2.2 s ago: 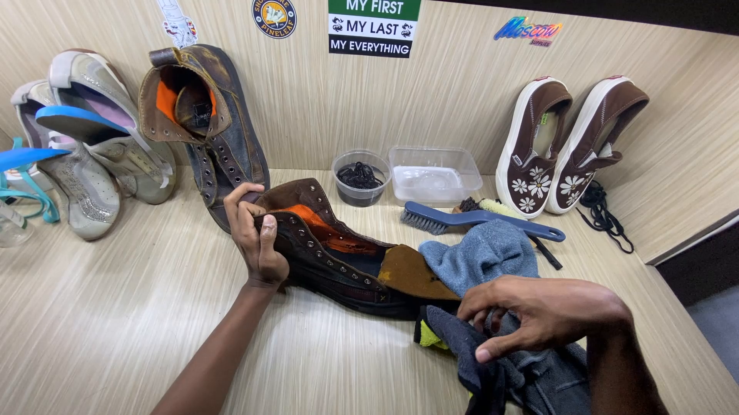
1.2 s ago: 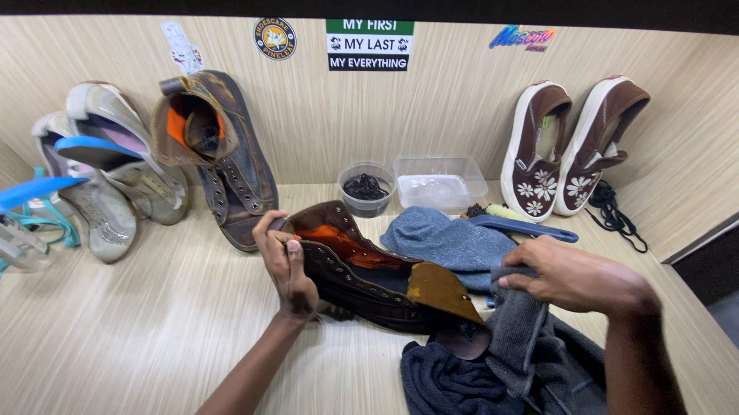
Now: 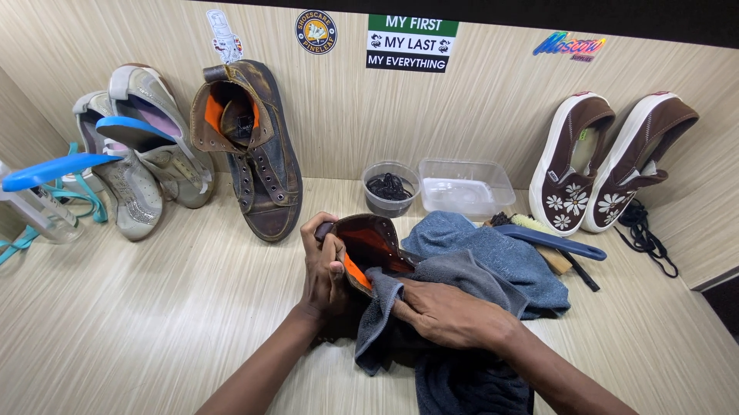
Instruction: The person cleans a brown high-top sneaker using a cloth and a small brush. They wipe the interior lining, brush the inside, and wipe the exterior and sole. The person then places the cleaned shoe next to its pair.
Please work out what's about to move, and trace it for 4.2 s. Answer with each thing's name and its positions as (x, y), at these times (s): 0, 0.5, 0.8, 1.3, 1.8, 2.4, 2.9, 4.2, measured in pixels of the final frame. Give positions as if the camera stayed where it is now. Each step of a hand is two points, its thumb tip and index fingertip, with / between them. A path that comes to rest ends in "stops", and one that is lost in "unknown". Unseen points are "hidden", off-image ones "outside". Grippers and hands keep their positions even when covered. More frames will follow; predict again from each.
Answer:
brown high-top sneaker: (369, 254) (372, 233) (361, 254) (357, 283) (357, 279) (364, 269) (365, 271) (399, 288)
gray cloth: (433, 297) (432, 293) (400, 311) (399, 276) (387, 260) (428, 267) (448, 270) (604, 342)
left hand: (330, 268)/(346, 258) (331, 264)/(346, 214) (331, 244)/(349, 208) (336, 250)/(366, 214) (359, 226)/(369, 227) (361, 212)/(365, 218) (358, 206)/(359, 218) (349, 262)/(363, 225)
right hand: (384, 302)/(373, 296) (360, 285)/(329, 248) (388, 294)/(413, 311) (403, 268)/(376, 249) (404, 249)/(368, 214) (412, 293)/(404, 290) (405, 265)/(377, 249) (463, 258)/(472, 234)

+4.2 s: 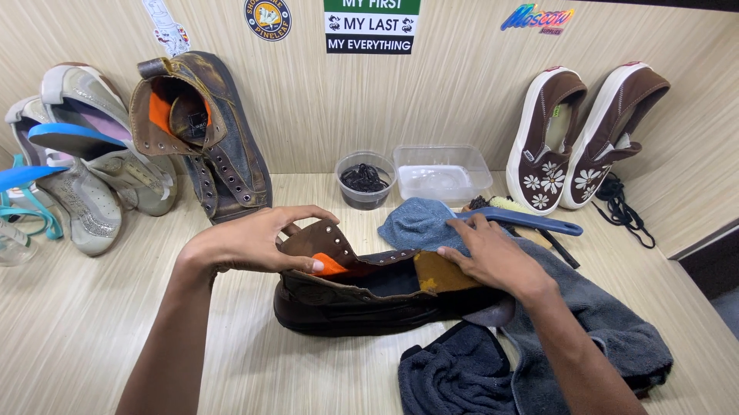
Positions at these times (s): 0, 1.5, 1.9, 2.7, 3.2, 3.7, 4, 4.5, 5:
brown high-top sneaker: (375, 288) (351, 329) (371, 323) (389, 316) (400, 313) (400, 306) (395, 314) (406, 325) (384, 318)
gray cloth: (583, 323) (621, 317) stops
small black brush: (560, 248) (549, 239) (554, 247) (638, 191) (455, 166) (442, 167) (443, 165) (420, 263) (391, 259)
left hand: (320, 266)/(335, 225) (386, 267)/(386, 228) (367, 248)/(353, 235) (368, 238)/(350, 236) (367, 237)/(353, 224) (359, 233)/(351, 225) (344, 230)/(338, 227) (364, 261)/(338, 226) (342, 266)/(335, 222)
right hand: (440, 250)/(449, 224) (566, 256)/(568, 249) (561, 252)/(561, 251) (689, 201)/(670, 199) (473, 165)/(473, 162) (463, 165)/(465, 165) (470, 158)/(482, 175) (438, 264)/(463, 271) (398, 282)/(401, 289)

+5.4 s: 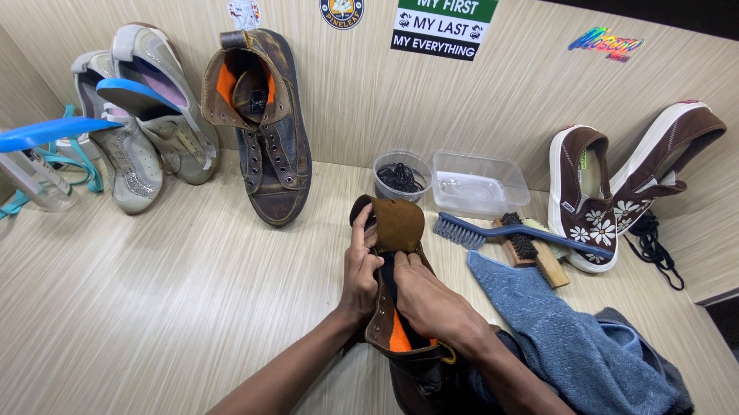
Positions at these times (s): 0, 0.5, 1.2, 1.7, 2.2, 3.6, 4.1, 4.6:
brown high-top sneaker: (398, 317) (403, 320) (396, 320) (419, 325) (415, 335) stops
small black brush: hidden hidden hidden (405, 277) (415, 317) (401, 291) (416, 314) (410, 301)
left hand: (380, 263)/(371, 203) (377, 257)/(368, 204) (379, 258)/(372, 204) (397, 281)/(373, 210) (395, 287)/(373, 208) (391, 291)/(377, 200) (394, 290)/(374, 200) (390, 285)/(371, 201)
right hand: (405, 285)/(395, 264) (405, 293)/(413, 297) (401, 288)/(389, 284) (411, 281)/(408, 293) (393, 295)/(401, 319) (390, 271)/(394, 287) (391, 281)/(396, 301) (390, 268)/(393, 291)

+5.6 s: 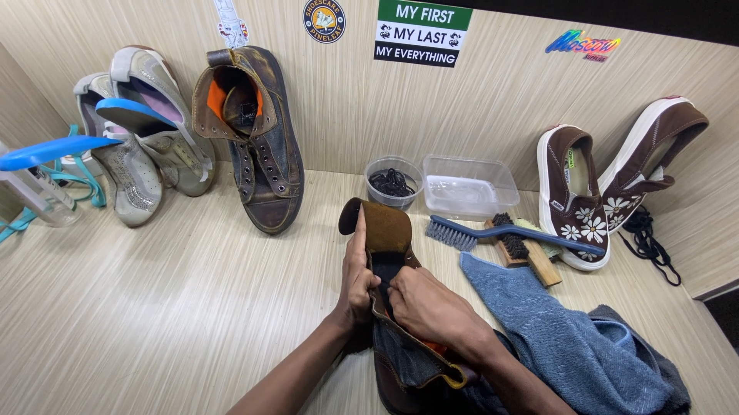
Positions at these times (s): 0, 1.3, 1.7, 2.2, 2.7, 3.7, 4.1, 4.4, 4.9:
brown high-top sneaker: (402, 332) (417, 322) (417, 325) (405, 328) (399, 330) (413, 319) (393, 310) (403, 310) (400, 312)
small black brush: hidden (508, 196) (518, 183) hidden hidden (389, 255) hidden hidden hidden
left hand: (374, 284)/(360, 207) (380, 236)/(353, 199) (386, 236)/(348, 199) (376, 233)/(348, 201) (376, 235)/(348, 203) (353, 248)/(341, 217) (354, 262)/(353, 223) stops
right hand: (392, 292)/(404, 314) (515, 202)/(516, 196) (529, 188)/(528, 190) (409, 280)/(408, 281) (393, 288)/(406, 305) (407, 259)/(418, 266) (405, 306)/(407, 300) (398, 292)/(405, 288) (401, 290)/(406, 278)

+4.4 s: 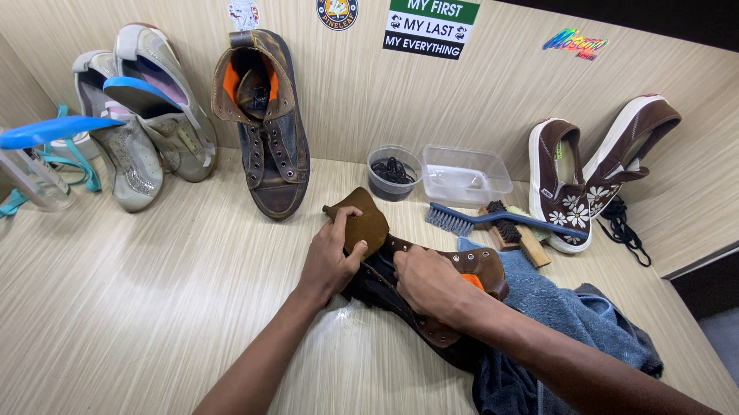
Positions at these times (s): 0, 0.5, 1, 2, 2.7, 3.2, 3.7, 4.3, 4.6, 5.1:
brown high-top sneaker: (410, 294) (407, 296) (408, 295) (413, 298) (413, 294) (413, 293) (396, 276) (396, 254) stops
small black brush: hidden hidden (391, 264) hidden hidden hidden hidden (383, 247) stops
left hand: (364, 245)/(362, 214) (362, 245)/(360, 216) (363, 245)/(360, 216) (360, 243)/(355, 219) (361, 248)/(357, 219) (361, 247)/(358, 219) (353, 238)/(347, 214) (344, 238)/(332, 208) (353, 237)/(336, 212) (358, 238)/(340, 210)
right hand: (402, 278)/(408, 274) (403, 276)/(408, 265) (402, 269)/(406, 261) (406, 278)/(425, 290) (430, 287)/(437, 283) (423, 268)/(430, 277) (396, 261)/(404, 262) (389, 245)/(388, 250) (398, 249)/(402, 251) (387, 248)/(384, 242)

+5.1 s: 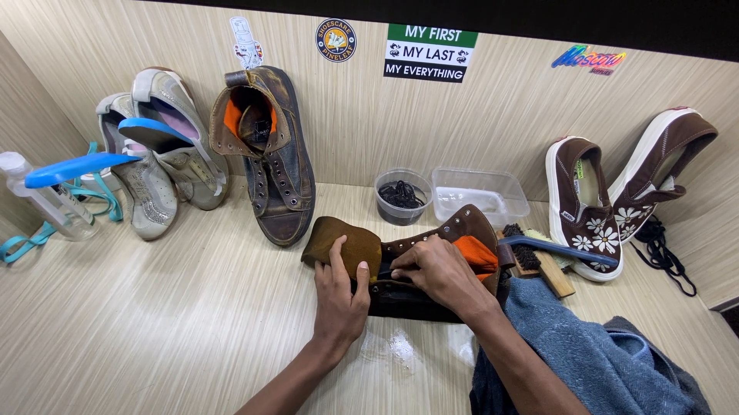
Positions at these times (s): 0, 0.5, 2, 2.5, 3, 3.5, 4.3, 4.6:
small black brush: (393, 276) (406, 269) (403, 273) (403, 272) (404, 268) (400, 269) (402, 269) (403, 263)
left hand: (362, 265)/(345, 236) (374, 266)/(356, 235) (403, 300)/(365, 231) stops
right hand: (393, 275)/(390, 268) (416, 269)/(414, 267) (404, 274)/(398, 273) (401, 272)/(396, 269) (406, 273)/(418, 262) (400, 277)/(417, 275) (400, 268)/(389, 265) (405, 265)/(400, 264)

